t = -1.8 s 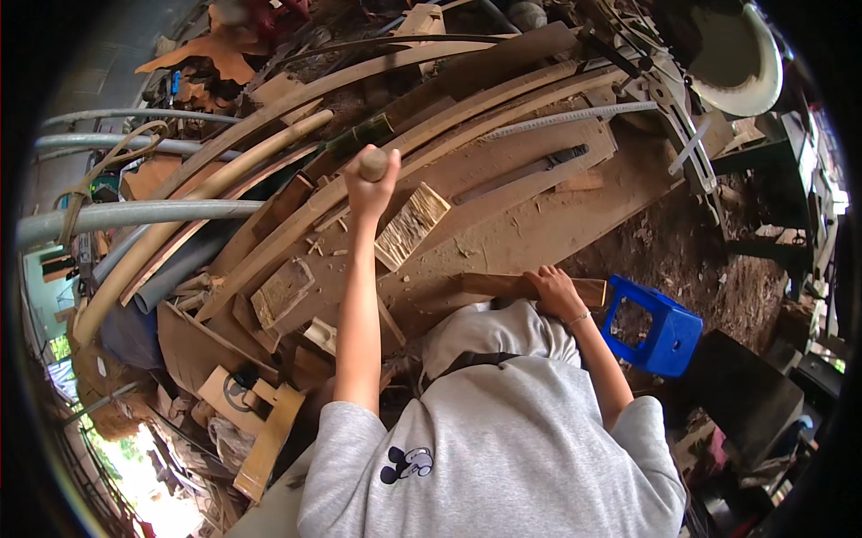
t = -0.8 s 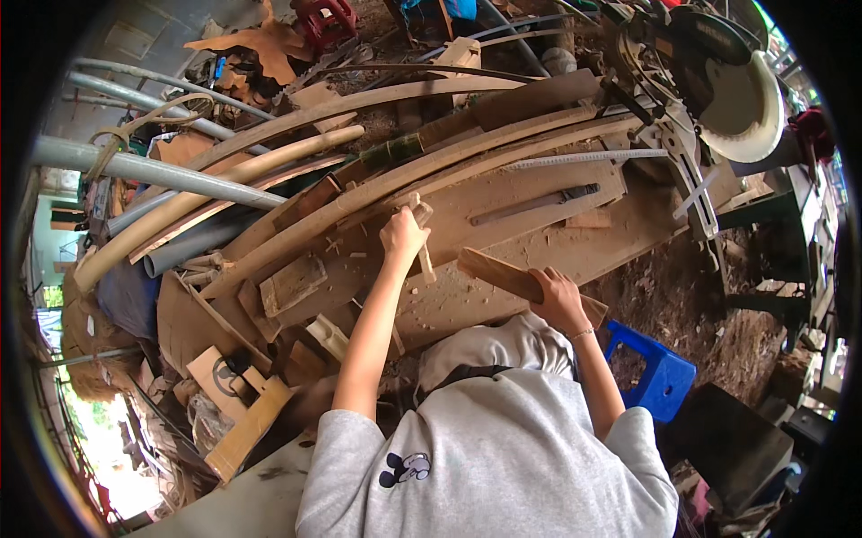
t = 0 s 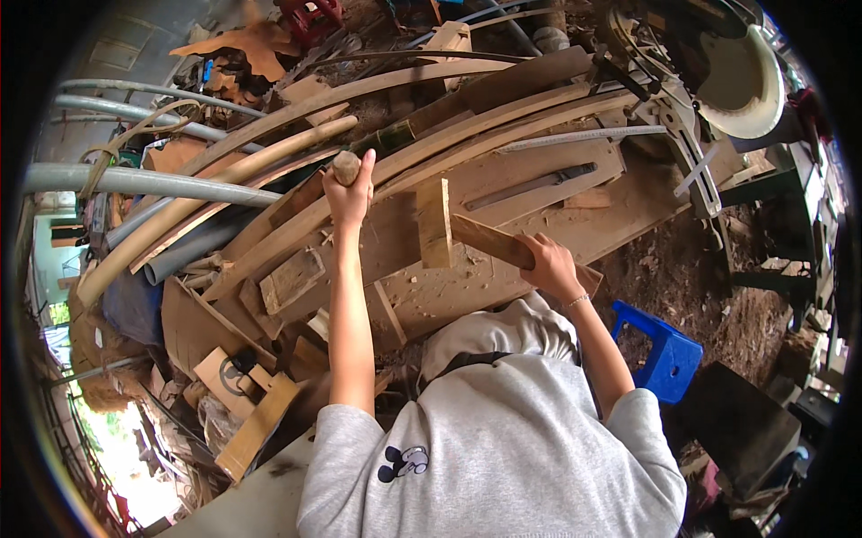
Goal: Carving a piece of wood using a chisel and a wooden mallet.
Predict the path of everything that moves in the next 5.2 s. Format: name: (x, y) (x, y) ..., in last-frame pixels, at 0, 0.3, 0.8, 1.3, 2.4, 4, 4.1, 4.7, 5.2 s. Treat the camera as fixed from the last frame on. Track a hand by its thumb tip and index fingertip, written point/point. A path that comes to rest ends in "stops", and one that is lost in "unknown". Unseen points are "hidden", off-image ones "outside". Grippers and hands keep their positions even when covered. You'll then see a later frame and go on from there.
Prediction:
wooden-handled chisel: (349, 172) (390, 208) (383, 225) (350, 179) (367, 171) (365, 168) (364, 168) (371, 161) (378, 161)
wooden plank mallet: (523, 253) (500, 246) (495, 245) (499, 243) (496, 248) (495, 248) (495, 248) (504, 149) (448, 65)
rough carved wood block: (434, 223) (417, 223) (412, 226) stops
left hand: (375, 155)/(368, 174) (410, 200)/(395, 216) (402, 216)/(394, 227) (366, 152)/(360, 173) (388, 149)/(379, 167) (387, 147)/(379, 165) (385, 147)/(379, 165) (394, 147)/(386, 163) (400, 151)/(392, 162)
right hand: (526, 269)/(520, 238) (509, 262)/(500, 231) (505, 260)/(492, 229) (509, 259)/(497, 228) (505, 266)/(492, 232) (504, 265)/(490, 232) (504, 265)/(491, 232) (539, 195)/(544, 159) (482, 131)/(499, 91)

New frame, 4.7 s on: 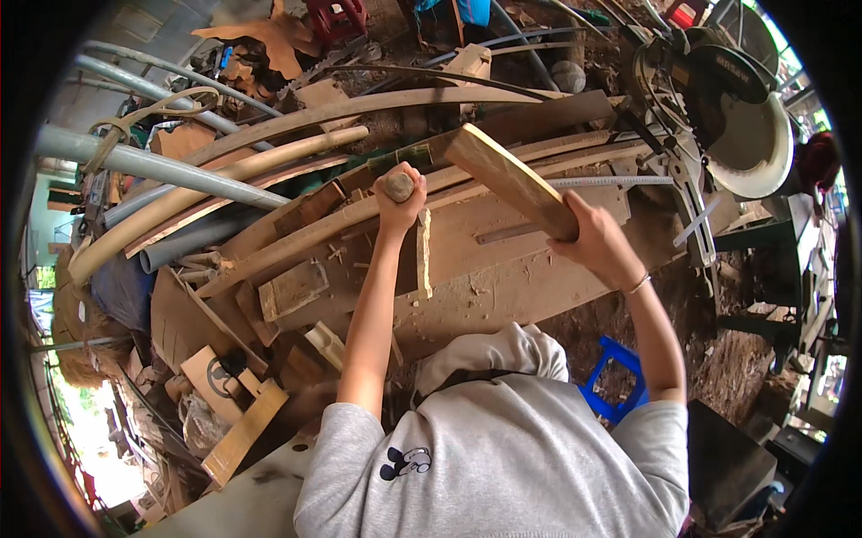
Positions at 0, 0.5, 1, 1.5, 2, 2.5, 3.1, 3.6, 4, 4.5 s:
wooden-handled chisel: (400, 187) (405, 187) (408, 190) (408, 196) (408, 192) (408, 188) (429, 194) (430, 196) (413, 191) (405, 191)
wooden plank mallet: (531, 195) (499, 111) (465, 169) (461, 194) (465, 207) (466, 133) (565, 122) (505, 181) (580, 133) (499, 150)
left hand: (424, 177)/(414, 192) (428, 181)/(418, 190) (423, 182)/(417, 189) (420, 173)/(415, 184) (430, 180)/(422, 190) (428, 188)/(419, 194) (451, 191)/(440, 194) (449, 188)/(442, 194) (436, 186)/(428, 192) (426, 187)/(420, 191)
right hand: (557, 243)/(566, 209) (522, 181)/(544, 146) (504, 217)/(515, 179) (501, 232)/(503, 190) (495, 223)/(493, 190) (484, 209)/(501, 170) (502, 154)/(541, 112) (542, 195)/(530, 167) (551, 166)/(570, 138) (513, 198)/(523, 164)

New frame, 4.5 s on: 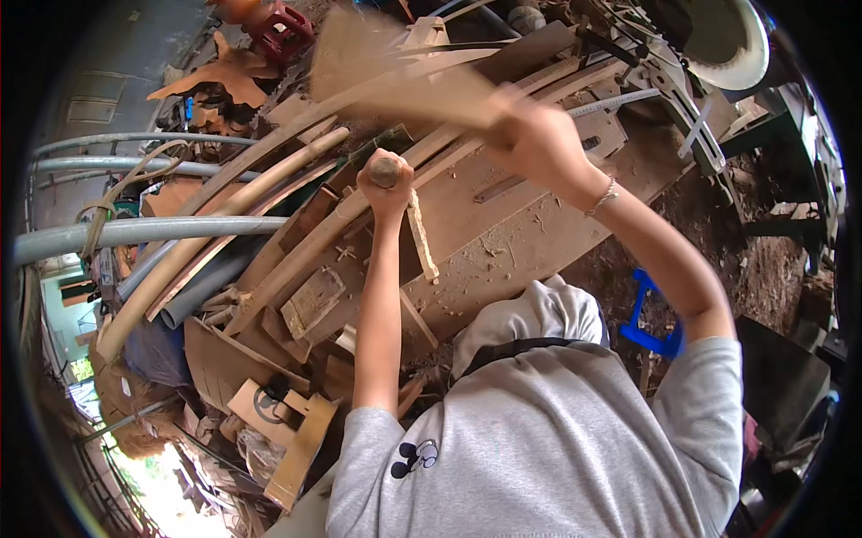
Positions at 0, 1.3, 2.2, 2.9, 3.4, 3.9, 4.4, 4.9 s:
wooden-handled chisel: (385, 172) (409, 172) (358, 197) (300, 271) (302, 294) (320, 318) (338, 294) (428, 292)
wooden plank mallet: (451, 97) (450, 147) (527, 215) (476, 209) (481, 217) stops
rough carved wood block: (422, 238) (422, 238) (401, 240) (386, 242) (409, 217) (422, 243) (417, 281) (478, 276)
left hand: (404, 162)/(400, 168) (426, 162)/(414, 169) (373, 174)/(371, 188) (276, 262)/(288, 272) (281, 304)/(291, 306) (290, 338)/(300, 339) (276, 332)/(300, 335) (454, 302)/(445, 261)
right hand: (488, 144)/(486, 105) (499, 153)/(487, 136) (544, 234)/(541, 215) (487, 218)/(470, 197) (432, 258)/(421, 199) (445, 282)/(429, 225) (450, 321)/(422, 276) (523, 282)/(472, 232)

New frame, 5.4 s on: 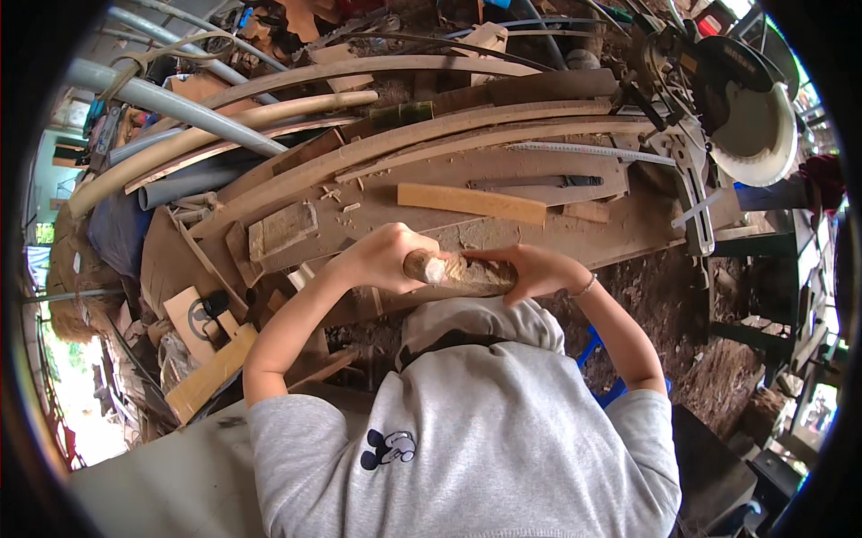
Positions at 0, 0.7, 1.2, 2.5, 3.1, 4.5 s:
wooden-handled chisel: (422, 265) (313, 229) (374, 226) (316, 173) (330, 143) (338, 133)
rough carved wood block: (471, 273) (436, 225) (384, 209) (383, 196) stops
left hand: (433, 281)/(431, 267) (292, 192)/(294, 197) (390, 221)/(375, 235) (311, 140)/(317, 161) (347, 121)/(346, 139) (356, 112)/(354, 130)
right hand: (505, 301)/(465, 249) (446, 262)/(447, 225) (385, 237)/(392, 215) (512, 254)/(522, 233) (507, 256)/(518, 238) (504, 260)/(516, 243)

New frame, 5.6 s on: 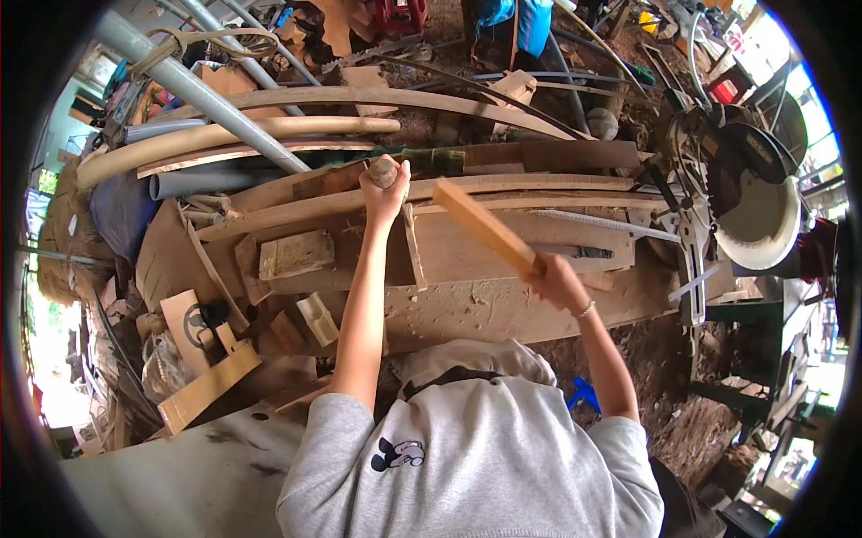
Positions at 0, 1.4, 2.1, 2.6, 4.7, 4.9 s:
wooden-handled chisel: (384, 175) (428, 256) (401, 278) (409, 247) (414, 244) (418, 247)
wooden plank mallet: (501, 239) (515, 277) (520, 314) (488, 315) (495, 319) (495, 317)
rough carved wood block: (415, 246) (446, 232) (430, 249) (429, 245) (441, 253) (441, 253)
left hand: (406, 160)/(401, 178) (451, 266)/(440, 234) (427, 236)/(425, 252) (427, 247)/(416, 255) (424, 218)/(416, 231) (432, 224)/(423, 239)
right hand: (526, 276)/(532, 268) (529, 318)/(541, 314) (531, 355)/(541, 347) (508, 352)/(517, 340) stops

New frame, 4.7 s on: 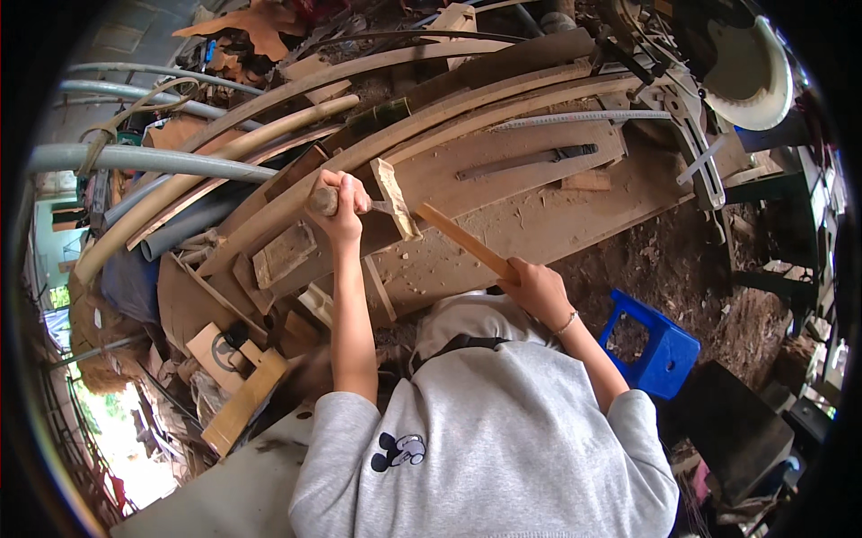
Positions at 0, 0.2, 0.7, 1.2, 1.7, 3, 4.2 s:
wooden-handled chisel: (347, 203) (354, 205) (353, 208) (341, 203) (345, 196) (383, 247) (320, 221)
wooden plank mallet: (480, 252) (479, 250) (479, 250) (395, 126) (416, 182) (507, 195) (489, 206)
rough carved wood block: (395, 200) (395, 200) (395, 200) (395, 200) (395, 200) (385, 211) (370, 208)
left hand: (347, 175)/(346, 190) (358, 178)/(358, 195) (357, 180)/(357, 197) (362, 183)/(357, 196) (363, 178)/(359, 188) (400, 241)/(394, 256) (332, 188)/(330, 209)
right hand: (502, 282)/(514, 274) (503, 282)/(513, 275) (505, 282)/(514, 274) (476, 251)/(488, 207) (497, 224)/(508, 201) (525, 262)/(538, 267) (513, 266)/(528, 271)

